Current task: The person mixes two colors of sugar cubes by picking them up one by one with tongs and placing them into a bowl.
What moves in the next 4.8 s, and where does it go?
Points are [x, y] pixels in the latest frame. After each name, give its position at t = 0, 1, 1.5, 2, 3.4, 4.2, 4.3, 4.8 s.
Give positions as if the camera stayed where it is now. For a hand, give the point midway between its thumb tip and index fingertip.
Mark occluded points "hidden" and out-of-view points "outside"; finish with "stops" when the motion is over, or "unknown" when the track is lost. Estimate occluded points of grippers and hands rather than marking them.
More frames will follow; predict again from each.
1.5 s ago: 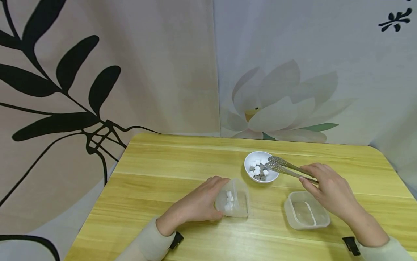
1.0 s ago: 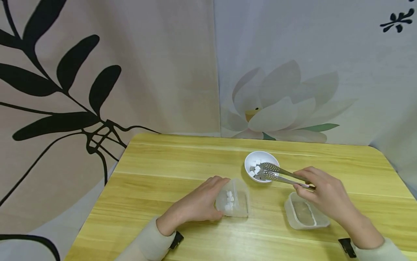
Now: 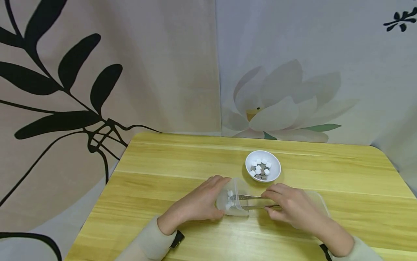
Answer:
metal tongs: [254, 202] [256, 200] [272, 187] [290, 168] [277, 183] [253, 197] stops
white sugar cube: hidden [233, 200] [247, 183] [266, 158] hidden hidden hidden hidden
right hand: [260, 202] [262, 200] [278, 189] [295, 173] [283, 186] [258, 197] stops

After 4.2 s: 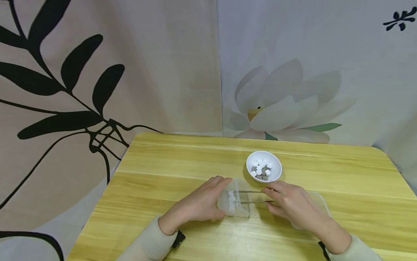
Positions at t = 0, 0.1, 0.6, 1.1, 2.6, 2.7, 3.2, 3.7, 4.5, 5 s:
metal tongs: [255, 197] [255, 197] [253, 196] [253, 196] [294, 167] [294, 167] [288, 173] [272, 190] [257, 195] [253, 195]
right hand: [260, 197] [260, 197] [260, 196] [258, 195] [298, 172] [299, 172] [292, 177] [278, 191] [263, 195] [258, 197]

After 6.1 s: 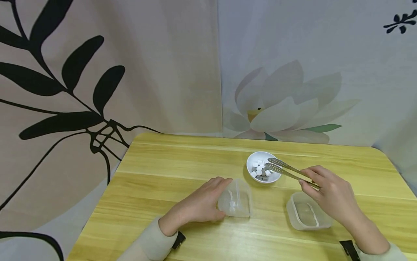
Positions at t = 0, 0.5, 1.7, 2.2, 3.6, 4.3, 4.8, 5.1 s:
metal tongs: [291, 172] [290, 175] [257, 200] [254, 201] [290, 171] [285, 180] [276, 191] [267, 198]
right hand: [297, 177] [296, 180] [263, 201] [258, 202] [294, 176] [291, 184] [281, 194] [268, 199]

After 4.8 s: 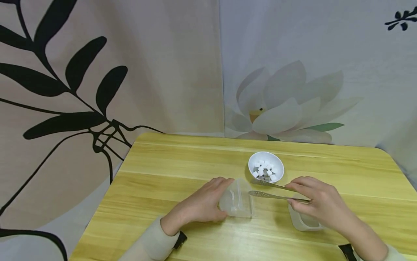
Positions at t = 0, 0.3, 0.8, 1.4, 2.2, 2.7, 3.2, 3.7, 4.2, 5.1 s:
metal tongs: [278, 191] [269, 198] [259, 203] [259, 203] [286, 176] [293, 171] [309, 164] [329, 176] [334, 184] [331, 188]
clear plastic container: [237, 198] [237, 198] [237, 198] [236, 198] [235, 198] [233, 197] [233, 197] [233, 198] [232, 198] [228, 199]
white sugar cube: hidden hidden hidden [235, 203] [259, 170] [268, 165] hidden hidden hidden hidden
left hand: [226, 196] [226, 196] [225, 196] [225, 196] [222, 196] [220, 198] [218, 196] [219, 199] [218, 200] [215, 201]
right hand: [283, 194] [269, 199] [262, 203] [262, 203] [290, 181] [296, 177] [313, 171] [334, 183] [336, 191] [333, 197]

